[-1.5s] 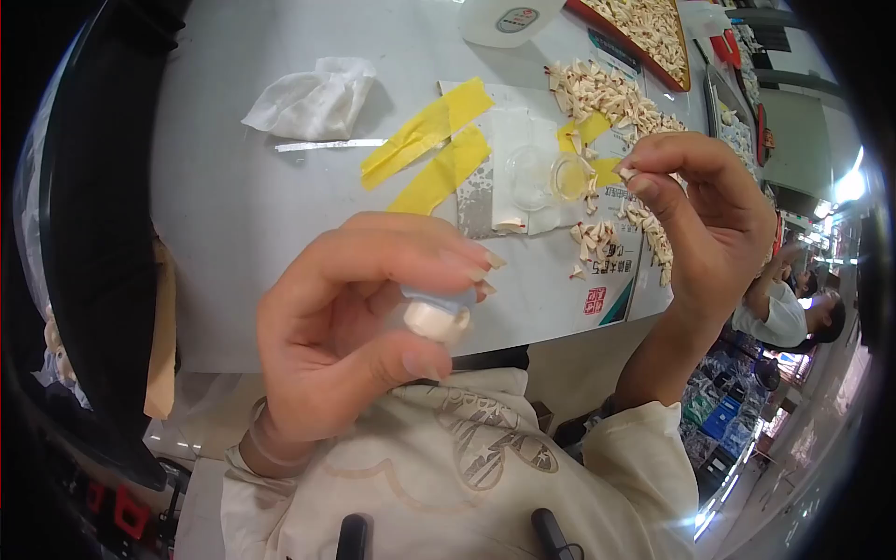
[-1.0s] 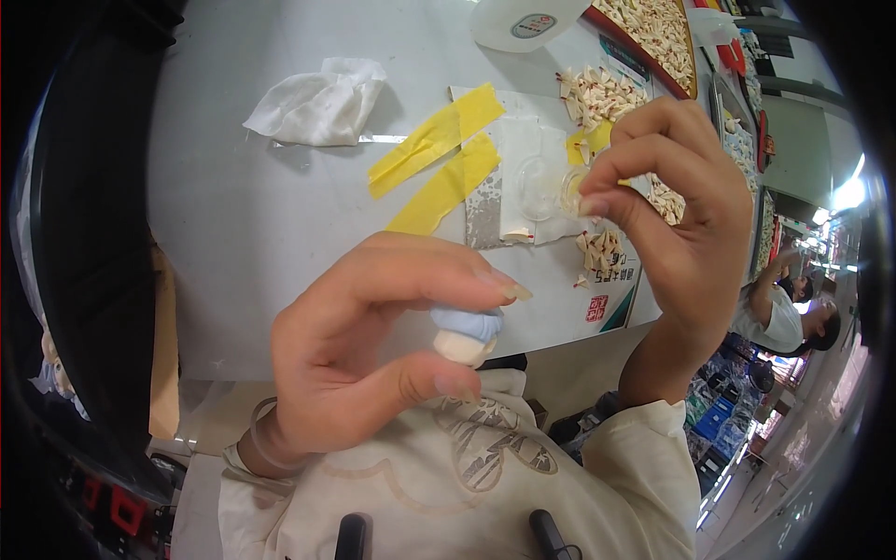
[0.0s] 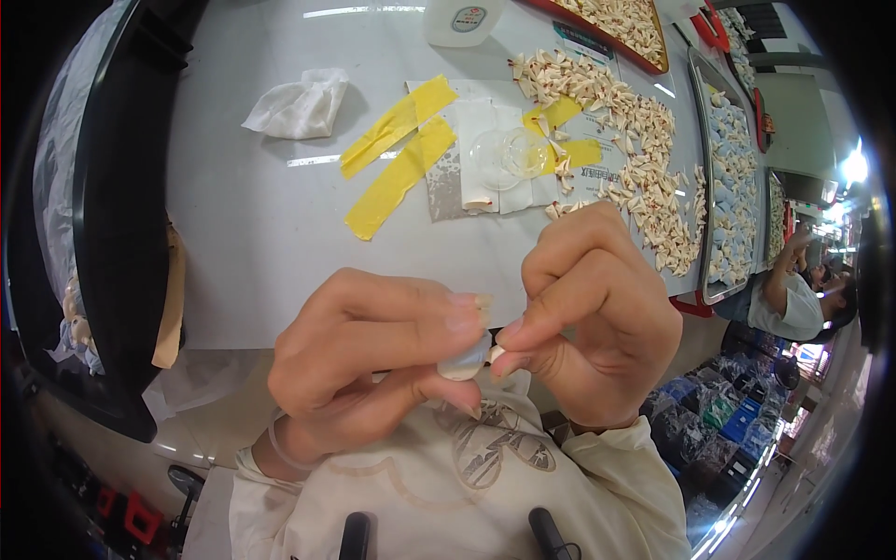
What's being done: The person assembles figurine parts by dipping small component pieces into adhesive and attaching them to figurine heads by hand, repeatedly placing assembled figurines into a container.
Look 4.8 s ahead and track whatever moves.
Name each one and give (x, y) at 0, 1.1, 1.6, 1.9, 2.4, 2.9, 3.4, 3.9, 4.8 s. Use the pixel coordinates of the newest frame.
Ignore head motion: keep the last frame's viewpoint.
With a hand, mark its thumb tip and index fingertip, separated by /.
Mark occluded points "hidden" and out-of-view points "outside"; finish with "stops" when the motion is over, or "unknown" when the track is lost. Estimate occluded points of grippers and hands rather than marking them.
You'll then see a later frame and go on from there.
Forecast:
blue-haired figurine head: (465, 356) (476, 344) (728, 239) (716, 240) hidden hidden hidden hidden hidden
small cream figurine piece: (496, 356) (502, 333) hidden hidden hidden hidden hidden hidden hidden
blue-haired figurine head: hidden hidden hidden hidden hidden (84, 261) (89, 312) (84, 404) (434, 292)
small cream figurine piece: hidden hidden hidden hidden hidden hidden hidden (672, 186) (648, 229)
left hand: (477, 391)/(459, 333) (486, 364)/(494, 337) (81, 435)/(61, 399) (82, 289)/(71, 241) (92, 299)/(84, 264) (96, 334)/(94, 283) (97, 332)/(93, 293) (105, 396)/(87, 400) (433, 354)/(438, 269)
right hand: (468, 375)/(516, 334) (483, 360)/(513, 293) (719, 237)/(724, 225) (713, 246)/(719, 230) (690, 233)/(703, 207) (657, 181)/(659, 169) (676, 178)/(678, 174) (680, 194)/(678, 185) (641, 242)/(659, 219)

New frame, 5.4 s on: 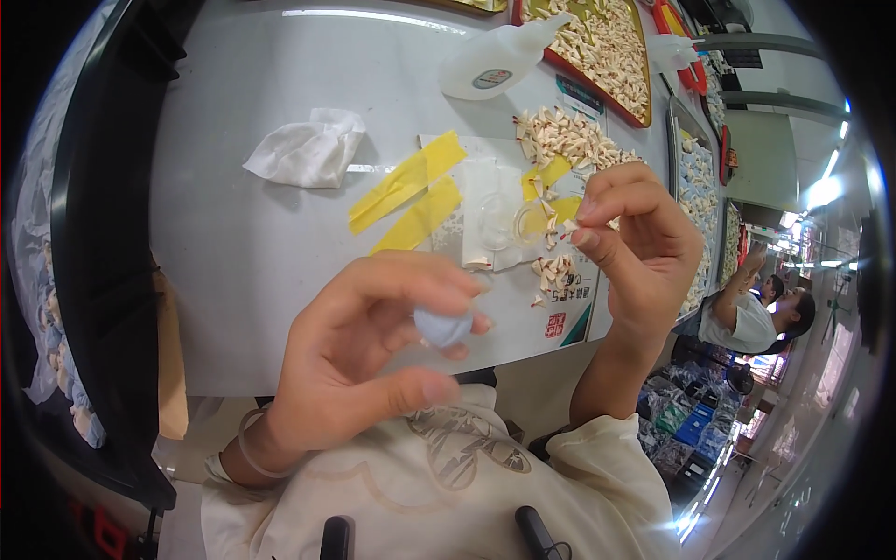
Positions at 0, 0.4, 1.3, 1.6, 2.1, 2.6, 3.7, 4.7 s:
blue-haired figurine head: (442, 323) (433, 318) (405, 353) (446, 379) (456, 411) (459, 415) (466, 420) (414, 319)
small cream figurine piece: (570, 227) (545, 226) (571, 330) (516, 401) (556, 395) (527, 432) hidden hidden
left hand: (451, 383)/(450, 293) (431, 341)/(450, 288) (441, 420)/(415, 336) (458, 466)/(446, 346) (468, 475)/(463, 398) (460, 463)/(468, 387) (456, 409)/(488, 393) (429, 350)/(417, 310)
right hand: (571, 239)/(588, 221) (562, 229)/(572, 212) (560, 343)/(594, 308) (510, 443)/(541, 381) (539, 411)/(571, 381) (519, 453)/(552, 411) (487, 394)/(520, 396) (620, 233)/(627, 233)

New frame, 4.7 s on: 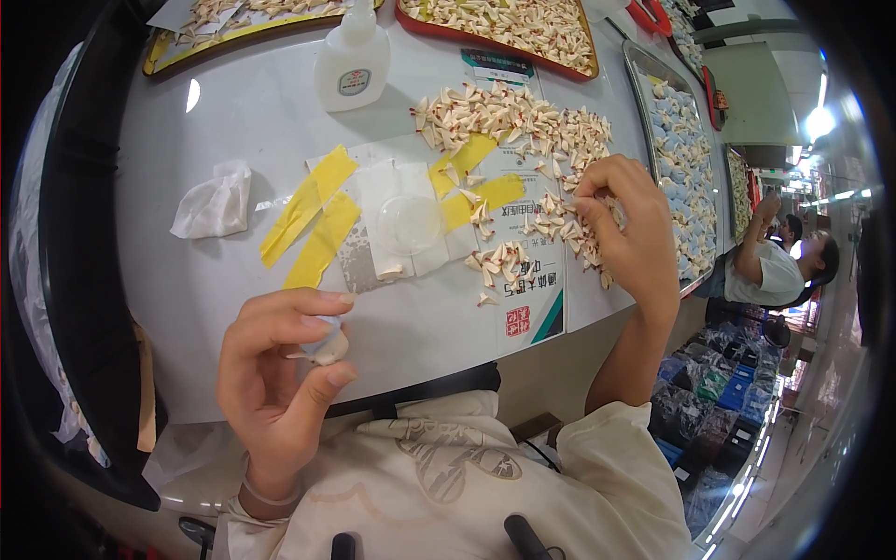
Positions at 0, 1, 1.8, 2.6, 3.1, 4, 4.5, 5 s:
blue-haired figurine head: (325, 340) (327, 347) (327, 350) (315, 357) (301, 358) (422, 439) (517, 405) (682, 227)
small cream figurine piece: hidden hidden (541, 225) (503, 179) (448, 238) (442, 430) (519, 378) hidden
left hand: (351, 368)/(319, 332) (347, 373)/(337, 318) (349, 396)/(329, 327) (336, 408)/(313, 333) (323, 415)/(300, 330) (436, 460)/(413, 420) (447, 454)/(445, 442) unknown
right hand: (585, 205)/(593, 202) (588, 213)/(594, 200) (566, 235)/(570, 220) (522, 200)/(510, 179) (469, 227)/(467, 204) (416, 429)/(455, 415) (559, 410)/(537, 342) (679, 241)/(680, 216)

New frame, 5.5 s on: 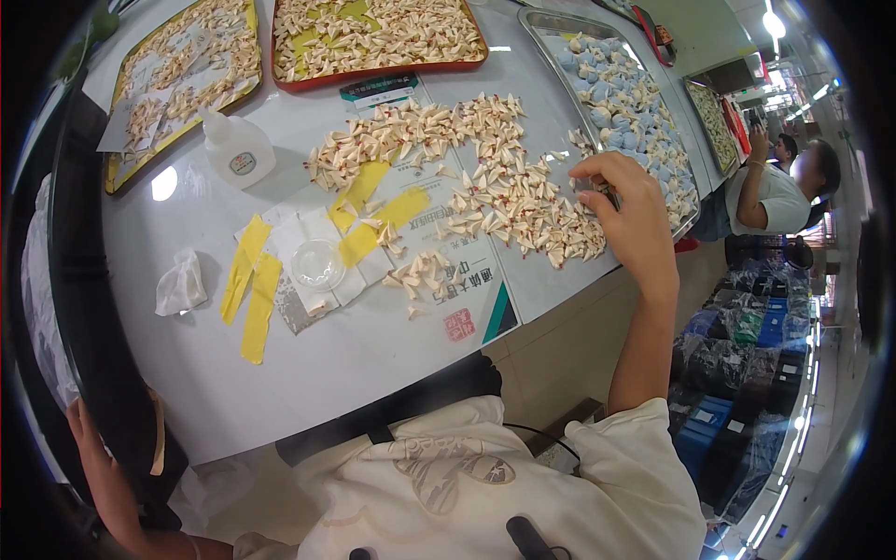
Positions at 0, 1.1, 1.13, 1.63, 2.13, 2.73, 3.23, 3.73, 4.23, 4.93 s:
blue-haired figurine head: hidden (131, 474) (130, 475) (134, 547) (276, 464) (301, 399) (304, 410) (264, 399) (301, 423) (285, 408)
small cream figurine piece: hidden hidden hidden hidden (546, 225) (406, 238) (340, 263) (324, 245) (312, 429) (303, 401)
left hand: (105, 438)/(81, 397) (149, 479)/(129, 460) (150, 480)/(130, 463) outside/(145, 559) (306, 499)/(264, 454) (331, 435)/(293, 379) (328, 444)/(298, 390) (276, 461)/(271, 381) (327, 460)/(284, 398) (327, 421)/(281, 381)
right hand: (590, 197)/(586, 177) (588, 184)/(589, 180) (588, 183)/(589, 180) (587, 168)/(589, 167) (567, 209)/(559, 191) (422, 238)/(413, 221) (360, 250)/(336, 229) (347, 253)/(333, 230) (314, 455)/(327, 413) (468, 188)/(462, 168)

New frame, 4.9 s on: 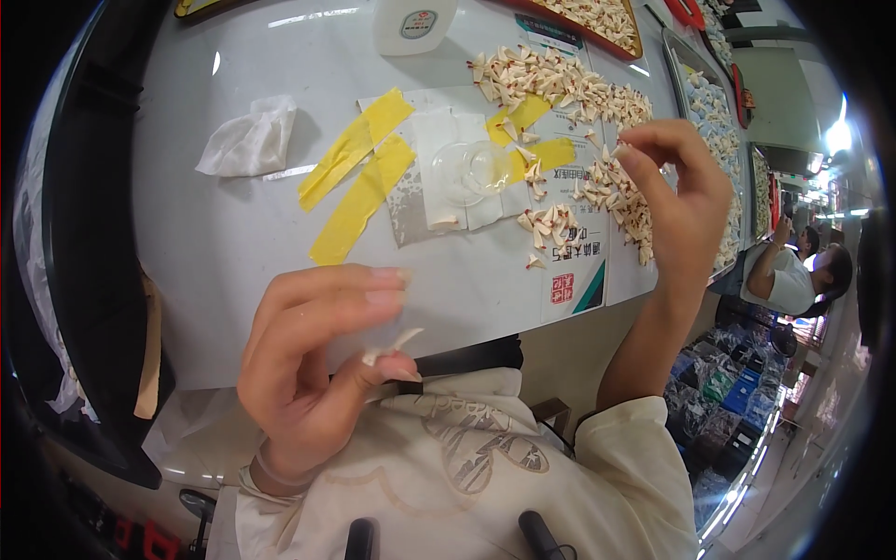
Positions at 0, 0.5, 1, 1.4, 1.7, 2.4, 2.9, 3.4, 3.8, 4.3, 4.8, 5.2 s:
blue-haired figurine head: (375, 343) (364, 318) (378, 323) (378, 322) (384, 325) (387, 325) (390, 325) (379, 325) (362, 324) (334, 321) (325, 305) (356, 342)
small cream figurine piece: (406, 337) (391, 318) (404, 320) (404, 319) (411, 322) (415, 321) (419, 320) (407, 322) (357, 332) (304, 323) (288, 297) hidden
small cream figurine piece: hidden hidden hidden hidden hidden hidden hidden hidden (592, 173) (492, 167) (489, 178) (490, 293)
left hand: (421, 367)/(391, 305) (411, 348)/(385, 280) (420, 353)/(396, 285) (418, 348)/(396, 288) (422, 352)/(404, 288) unknown
right hand: (623, 165)/(628, 146) (549, 144)/(548, 135) (592, 145)/(595, 133) (552, 119)/(537, 107) (543, 106)/(546, 99) (554, 106)/(561, 96) (553, 118)/(559, 103) (625, 147)/(618, 117) (607, 184)/(607, 165) (524, 161)/(520, 136) (522, 173)/(522, 148) (484, 307)/(522, 272)

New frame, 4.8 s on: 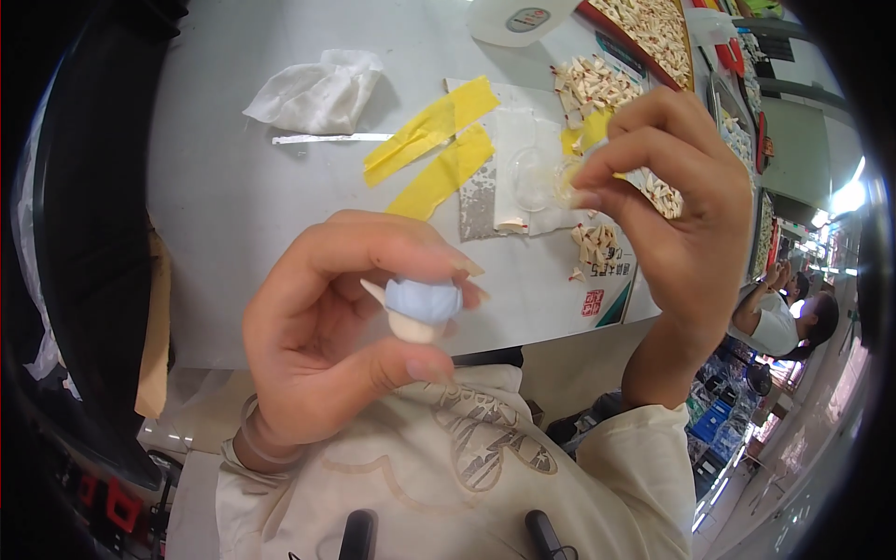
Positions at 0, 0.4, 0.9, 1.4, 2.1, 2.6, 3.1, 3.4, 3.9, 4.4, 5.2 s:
blue-haired figurine head: (421, 307) (455, 351) (508, 395) (510, 393) (497, 378) (736, 225) hidden hidden hidden hidden hidden
small cream figurine piece: (567, 193) (585, 314) (534, 383) (538, 390) (521, 365) hidden hidden hidden hidden hidden hidden
blue-haired figurine head: hidden hidden hidden hidden hidden hidden hidden hidden hidden (95, 409) (452, 386)
left hand: (466, 414)/(418, 266) (481, 452)/(423, 307) (517, 438)/(489, 374) (515, 440)/(518, 361) (506, 390)/(522, 379) outside unknown
right hand: (596, 194)/(608, 174) (573, 325)/(621, 300) (496, 400)/(558, 382) (513, 411)/(565, 368) (510, 414)/(544, 349) (728, 218)/(727, 208) (727, 217)/(730, 196) (680, 238)/(680, 218) (690, 223)/(692, 217) (706, 218)/(707, 208) (666, 190)/(682, 173)

